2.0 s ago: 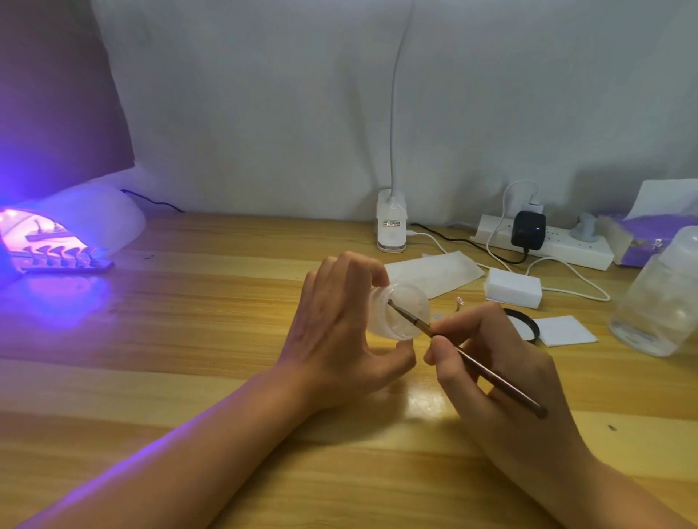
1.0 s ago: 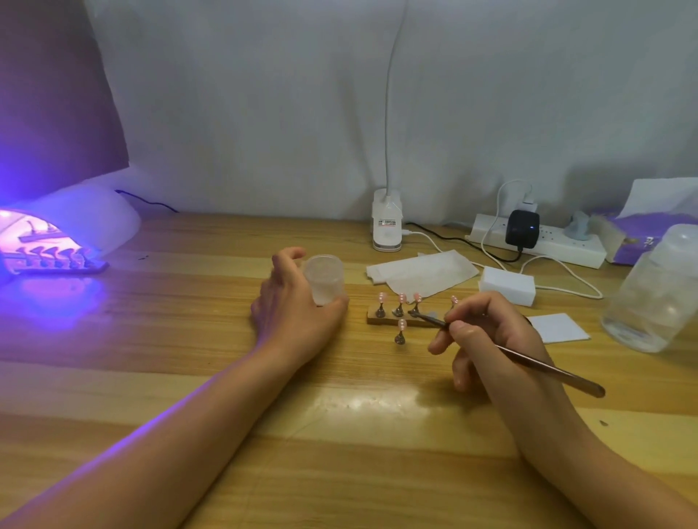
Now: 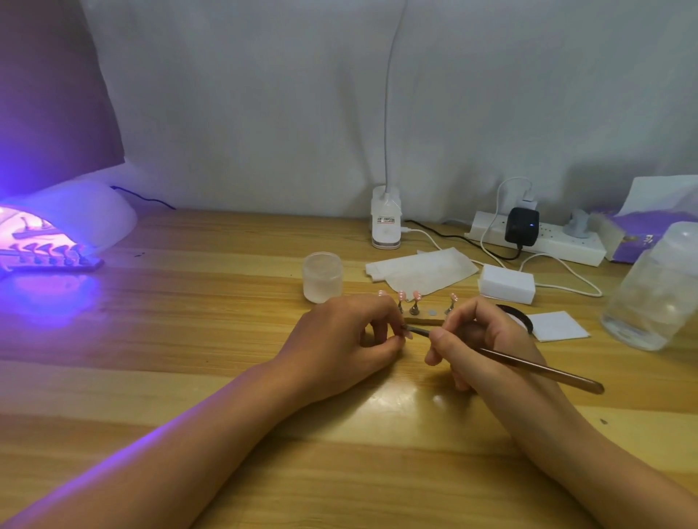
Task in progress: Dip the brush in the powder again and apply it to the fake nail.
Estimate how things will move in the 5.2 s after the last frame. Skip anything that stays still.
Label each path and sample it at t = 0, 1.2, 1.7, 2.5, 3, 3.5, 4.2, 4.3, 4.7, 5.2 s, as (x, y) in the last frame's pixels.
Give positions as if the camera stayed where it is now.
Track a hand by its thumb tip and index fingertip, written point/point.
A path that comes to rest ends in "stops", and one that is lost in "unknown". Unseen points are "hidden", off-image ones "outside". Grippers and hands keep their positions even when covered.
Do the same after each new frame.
thin brown nail brush: (506, 359) (524, 361) (487, 362) (526, 354) (484, 387) (504, 364) (492, 371) (489, 368) (544, 358) (532, 360)
pink fake nail on metal stand: (404, 332) (402, 331) (417, 331) (445, 355) (442, 358) (434, 322) (426, 322) (419, 319) stops
left hand: (402, 340)/(405, 335) (403, 343)/(406, 335) (409, 339)/(416, 332) (408, 341)/(422, 323) (410, 348)/(423, 335) (421, 338)/(428, 321) (426, 330)/(426, 321) (421, 327)/(420, 318) (412, 329)/(416, 324) (412, 333)/(418, 326)
right hand: (427, 331)/(436, 330) (438, 341)/(450, 344) (422, 338)/(429, 308) (467, 306)/(472, 292) (449, 367)/(438, 342) (434, 340)/(458, 303) (424, 347)/(452, 304) (419, 341)/(452, 303) (460, 316)/(463, 317) (447, 330)/(451, 333)

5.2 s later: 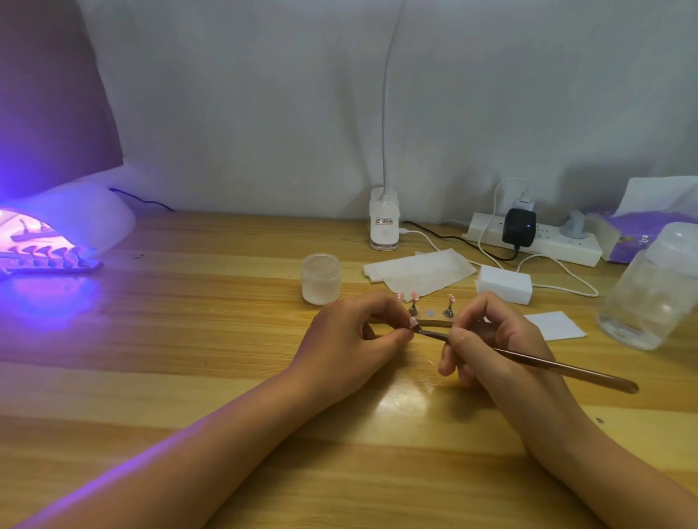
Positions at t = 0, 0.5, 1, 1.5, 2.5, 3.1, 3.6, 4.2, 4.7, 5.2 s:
thin brown nail brush: (528, 360) (526, 360) (475, 360) (500, 351) (493, 349) (496, 341) (497, 344) (468, 365) (471, 362) (474, 362)
wooden fake nail holder strip: (423, 322) (423, 322) (416, 321) (408, 321) (419, 336) (417, 334) (414, 325) (412, 319) (423, 314) (423, 314)
pink fake nail on metal stand: (413, 324) (410, 324) (415, 330) (440, 320) (446, 324) (442, 324) (433, 308) (428, 304) hidden hidden
pink fake nail on metal stand: (449, 307) (449, 307) hidden hidden (465, 324) (460, 324) (455, 323) (433, 348) (428, 335) (426, 333)
left hand: (410, 334)/(415, 327) (407, 332)/(414, 329) (416, 339)/(416, 327) (413, 330)/(393, 302) (399, 342)/(405, 321) (397, 339)/(404, 318) (388, 320)/(383, 302) (382, 311)/(374, 286) (428, 349)/(424, 327) (421, 341)/(423, 330)
right hand: (444, 330)/(449, 334) (446, 335)/(448, 336) (408, 351)/(426, 302) (437, 326)/(457, 286) (443, 332)/(452, 295) (458, 326)/(463, 287) (458, 324)/(466, 290) (432, 346)/(430, 311) (425, 342)/(432, 304) (420, 341)/(433, 299)

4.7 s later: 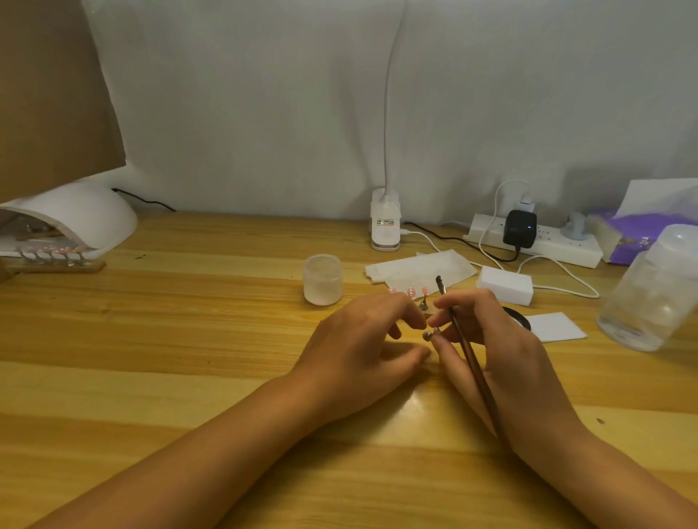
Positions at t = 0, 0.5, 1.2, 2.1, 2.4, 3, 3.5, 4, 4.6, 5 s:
thin brown nail brush: (472, 362) (476, 362) (511, 341) (510, 354) (516, 348) (521, 346) (516, 348) (517, 348) (511, 358) (516, 357)
pink fake nail on metal stand: (430, 335) (428, 333) (405, 325) (409, 331) (409, 331) (407, 333) (407, 336) stops
left hand: (430, 349)/(426, 327) (423, 341)/(425, 330) (403, 333)/(412, 331) (408, 339)/(415, 335) (407, 341)/(414, 337) (408, 341)/(406, 338) (409, 342)/(403, 338) (410, 343)/(408, 337) (410, 343)/(413, 334) (411, 343)/(415, 334)
right hand: (427, 343)/(434, 305) (422, 341)/(435, 300) (451, 307)/(454, 305) (433, 326)/(443, 336) (445, 312)/(449, 326) (448, 312)/(445, 312) (440, 317)/(442, 325) (441, 317)/(446, 325) (428, 328)/(440, 330) (432, 324)/(442, 331)

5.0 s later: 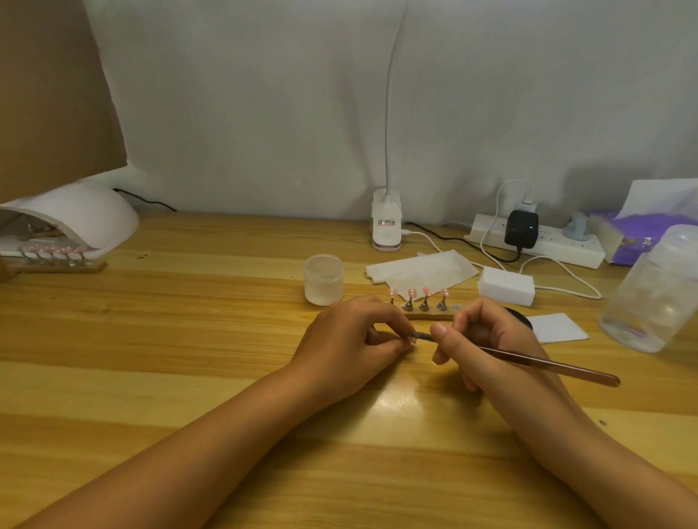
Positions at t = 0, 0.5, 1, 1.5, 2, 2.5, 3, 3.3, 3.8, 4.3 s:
right hand: (433, 325)/(443, 332) (431, 327)/(442, 335) (426, 336)/(444, 327) (422, 346)/(434, 341) (430, 337)/(440, 336) (432, 341)/(442, 337) (433, 341)/(444, 337) (425, 348)/(436, 344) (429, 348)/(439, 343) (437, 332)/(445, 330)

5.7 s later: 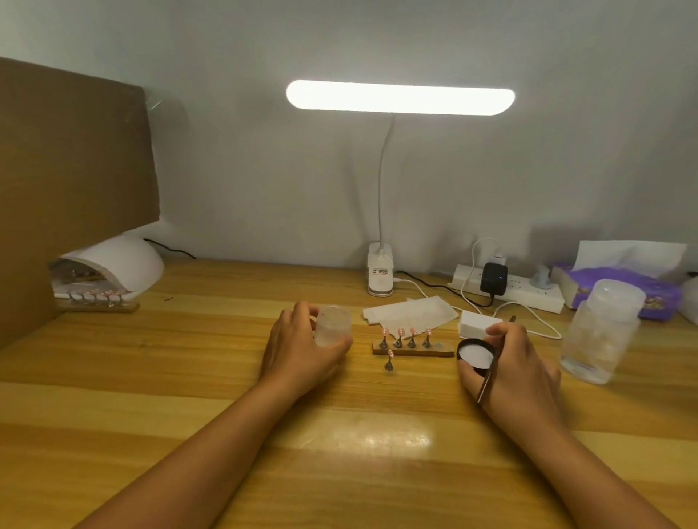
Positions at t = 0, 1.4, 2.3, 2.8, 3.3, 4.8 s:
thin brown nail brush: (494, 362) (468, 394) (474, 402) (494, 388) (468, 356) (468, 386)
small frosted powder jar: (333, 326) (414, 395) (420, 397) (306, 321) hidden (320, 327)
black jar lid: (476, 354) (432, 367) (443, 367) (308, 305) hidden (323, 310)
pink fake nail on metal stand: (389, 361) (389, 361) (389, 361) (389, 361) (389, 361) (438, 358)
left hand: (350, 334)/(320, 308) (443, 424)/(427, 337) (447, 417)/(426, 346) (332, 317)/(297, 297) (375, 342)/(351, 322) (404, 353)/(397, 338)
right hand: (456, 359)/(488, 329) (415, 373)/(424, 361) (427, 359)/(438, 378) (464, 336)/(455, 324) (467, 346)/(480, 330) (429, 365)/(432, 358)

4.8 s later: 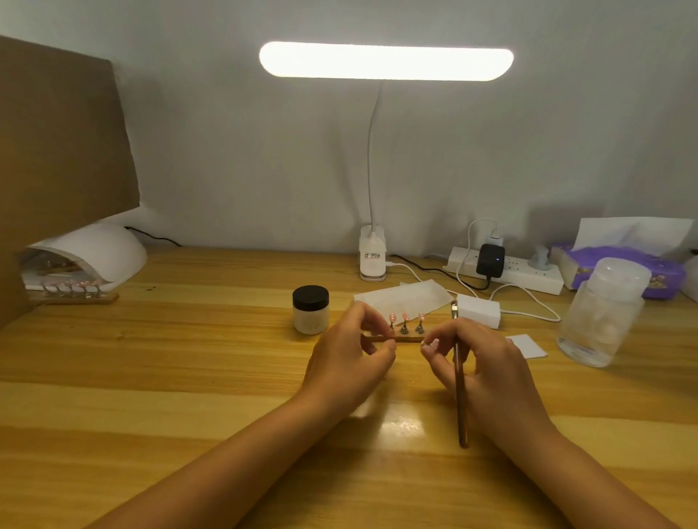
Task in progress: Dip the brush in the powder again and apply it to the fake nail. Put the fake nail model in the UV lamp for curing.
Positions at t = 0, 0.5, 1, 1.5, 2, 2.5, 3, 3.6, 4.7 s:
thin brown nail brush: (459, 376) (477, 361) (470, 366) (474, 356) (506, 353) (449, 321) stops
wooden fake nail holder strip: (404, 337) (409, 343) (415, 355) (415, 355) (394, 318) (384, 297) (397, 312) (431, 328) outside
pink fake nail on metal stand: (420, 324) (423, 328) (435, 346) (435, 343) (405, 302) (393, 278) (407, 295) (447, 312) outside
pink fake nail on metal stand: (431, 345) (457, 342) (452, 345) (448, 342) (418, 301) (407, 276) (423, 293) (463, 308) outside
left hand: (395, 339)/(387, 324) (385, 345)/(383, 331) (388, 350)/(392, 338) (394, 355)/(392, 340) (372, 325)/(369, 311) (367, 311)/(361, 294) (382, 328)/(378, 310) (379, 329)/(389, 322) outside
right hand: (421, 352)/(424, 344) (452, 347)/(451, 340) (445, 352)/(441, 341) (449, 349)/(455, 312) (492, 318)/(479, 290) (428, 310)/(423, 300) (372, 338)/(433, 282) (377, 351)/(480, 281) outside

